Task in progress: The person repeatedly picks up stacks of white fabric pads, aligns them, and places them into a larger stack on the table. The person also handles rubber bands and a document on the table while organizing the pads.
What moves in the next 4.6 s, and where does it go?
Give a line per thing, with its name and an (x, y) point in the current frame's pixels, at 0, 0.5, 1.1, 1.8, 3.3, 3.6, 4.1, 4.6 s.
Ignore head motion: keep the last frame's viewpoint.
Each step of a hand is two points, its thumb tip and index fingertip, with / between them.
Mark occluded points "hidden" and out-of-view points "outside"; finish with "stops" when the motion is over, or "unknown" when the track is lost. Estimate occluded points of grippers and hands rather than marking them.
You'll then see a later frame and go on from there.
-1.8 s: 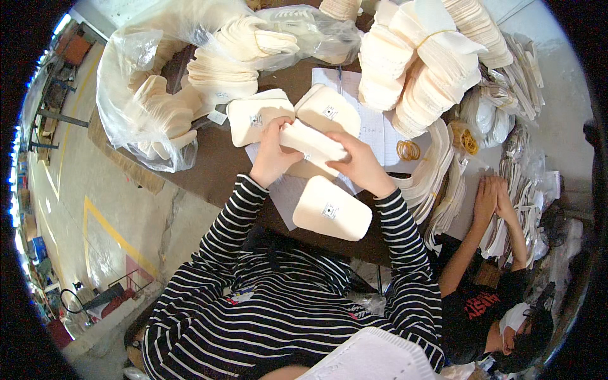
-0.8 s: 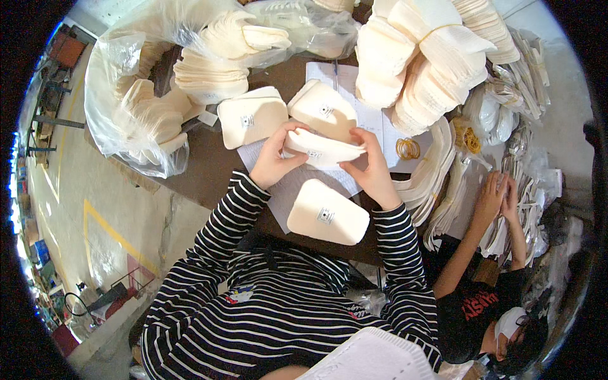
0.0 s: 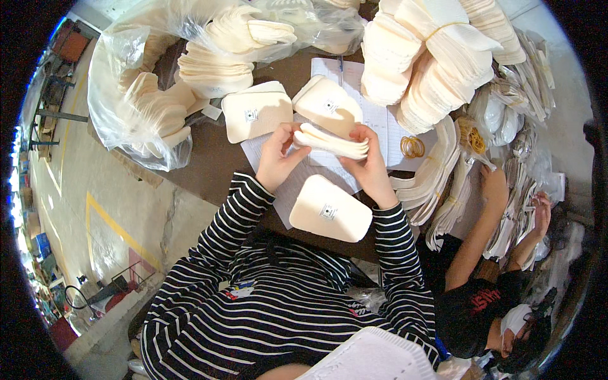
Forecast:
stack of cream fabric pads: (331, 142) (332, 141) (327, 138) (325, 142) (344, 191) (331, 213) (327, 211) (324, 207)
left hand: (307, 150)/(302, 131) (291, 141)/(302, 141) (298, 137)/(298, 134) (291, 135)/(292, 127) (303, 182)/(308, 165) (303, 215)/(297, 182) (307, 214)/(300, 177) (317, 226)/(313, 173)
right hand: (342, 156)/(355, 128) (340, 156)/(357, 128) (339, 156)/(357, 128) (339, 158)/(352, 133) (376, 213)/(387, 194) (362, 226)/(371, 211) (343, 223)/(364, 189) (337, 236)/(362, 193)

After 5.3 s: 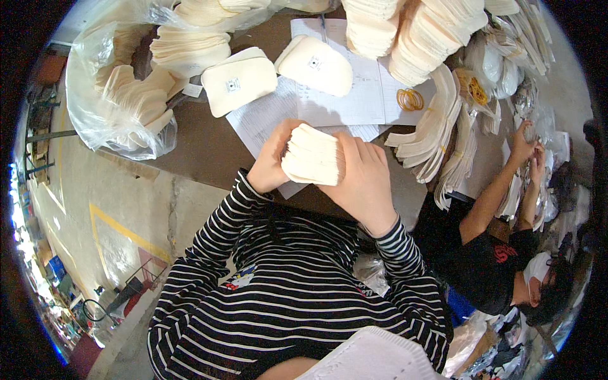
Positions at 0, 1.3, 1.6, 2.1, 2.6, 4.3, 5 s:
stack of cream fabric pads: (313, 156) (287, 132) (290, 132) (282, 134) (277, 135) (292, 135) (295, 132)
left hand: (314, 171)/(306, 123) (275, 111)/(307, 109) (277, 113)/(306, 111) (274, 114)/(303, 109) (271, 113)/(298, 106) (286, 130)/(306, 123) (285, 125)/(303, 123)
right hand: (323, 176)/(339, 133) (313, 145)/(316, 119) (314, 137)/(317, 117) (307, 144)/(313, 119) (304, 147)/(312, 120) (303, 162)/(312, 139) (316, 153)/(313, 137)

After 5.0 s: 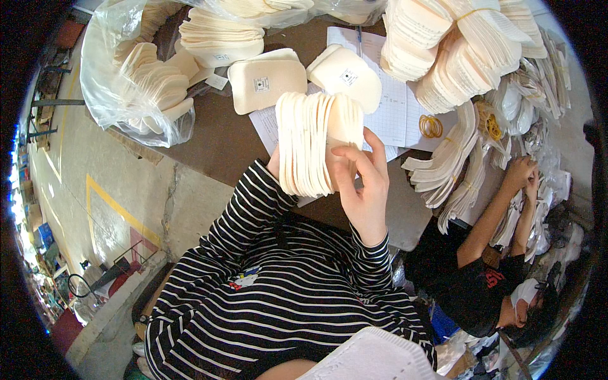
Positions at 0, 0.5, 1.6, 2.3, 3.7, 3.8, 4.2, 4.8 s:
stack of cream fabric pads: (317, 142) (320, 144) (322, 146) (324, 146) (330, 147) (330, 147) (329, 146) (320, 148)
left hand: (306, 133)/(323, 133) (304, 123)/(331, 127) (300, 116)/(337, 119) (300, 112)/(342, 117) (301, 118)/(334, 120) (302, 119)/(334, 121) (302, 122)/(333, 125) (275, 118)/(316, 111)
right hand: (338, 168)/(338, 152) (336, 165)/(337, 152) (321, 171)/(331, 155) (324, 167)/(331, 154) (319, 169)/(326, 157) (318, 170)/(325, 158) (321, 173)/(327, 159) (366, 159)/(370, 138)

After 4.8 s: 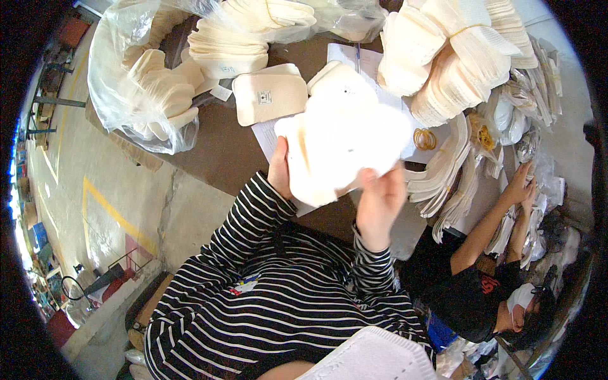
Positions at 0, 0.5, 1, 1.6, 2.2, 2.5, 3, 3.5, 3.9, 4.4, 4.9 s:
stack of cream fabric pads: (318, 160) (310, 144) (304, 141) (318, 154) (313, 154) (325, 157) (300, 162) stops
single cream fabric pad: (371, 141) (349, 105) stops
left hand: (276, 130)/(315, 125) (276, 128)/(306, 123) (276, 126)/(310, 122) (293, 139)/(322, 135) (305, 149)/(310, 137) (318, 178)/(317, 147) (285, 139)/(313, 138) (289, 146)/(315, 140) stops
right hand: (364, 169)/(367, 150) (342, 167)/(346, 152) (311, 175)/(317, 161) (355, 185)/(364, 174) (312, 206)/(326, 168) (328, 179)/(373, 141) (337, 174)/(340, 145) (331, 170)/(334, 149) (329, 175)/(331, 159) (320, 184)/(325, 162) (327, 181)/(326, 165)

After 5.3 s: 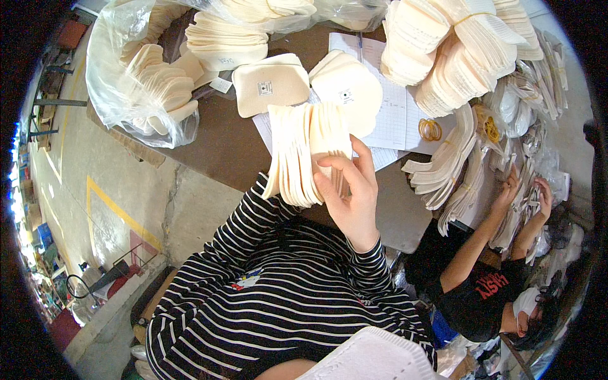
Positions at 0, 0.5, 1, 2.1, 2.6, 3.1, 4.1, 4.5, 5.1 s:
stack of cream fabric pads: (309, 153) (312, 154) (316, 153) (336, 152) (309, 146) (325, 160) (331, 178) (329, 152) (320, 238)
yellow rubber band: hidden hidden hidden hidden hidden (393, 150) (384, 161) (380, 165) (341, 250)
left hand: (291, 139)/(318, 124) (293, 130)/(324, 123) (296, 126)/(329, 124) (340, 173)/(340, 147) (306, 171)/(315, 144) (304, 174)/(333, 152) (324, 189)/(332, 172) (299, 164)/(334, 146) (327, 229)/(339, 214)
right hand: (318, 176)/(325, 165) (324, 178)/(317, 169) (318, 174)/(324, 164) (356, 164)/(395, 124) (418, 128)/(422, 128) (399, 149)/(401, 136) (457, 321)/(448, 318) (429, 174)/(443, 156) (339, 286)/(317, 239)

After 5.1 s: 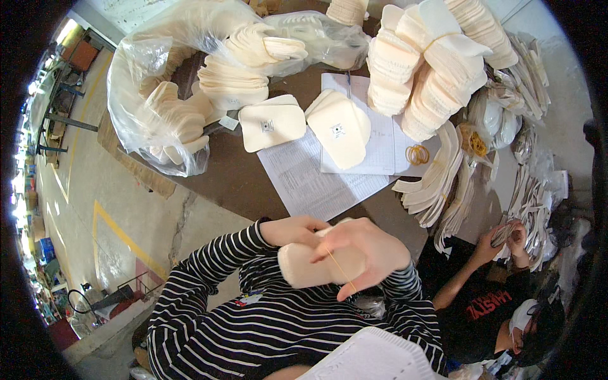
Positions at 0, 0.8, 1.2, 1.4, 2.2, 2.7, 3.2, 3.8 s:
stack of cream fabric pads: (321, 261) (338, 168) (351, 183) (352, 188) (345, 185) outside (375, 0) (375, 0)
yellow rubber band: (340, 269) (341, 171) hidden hidden hidden outside outside outside
left hand: (326, 251)/(338, 239) (335, 155)/(334, 143) (352, 206)/(346, 166) (351, 203)/(345, 163) (348, 196)/(336, 156) outside (278, 120)/(282, 91) (266, 134)/(256, 110)
right hand: (336, 298)/(314, 253) (372, 201)/(386, 185) (364, 195)/(372, 193) (361, 205)/(366, 204) (408, 198)/(408, 195) (370, 193)/(371, 190) stops

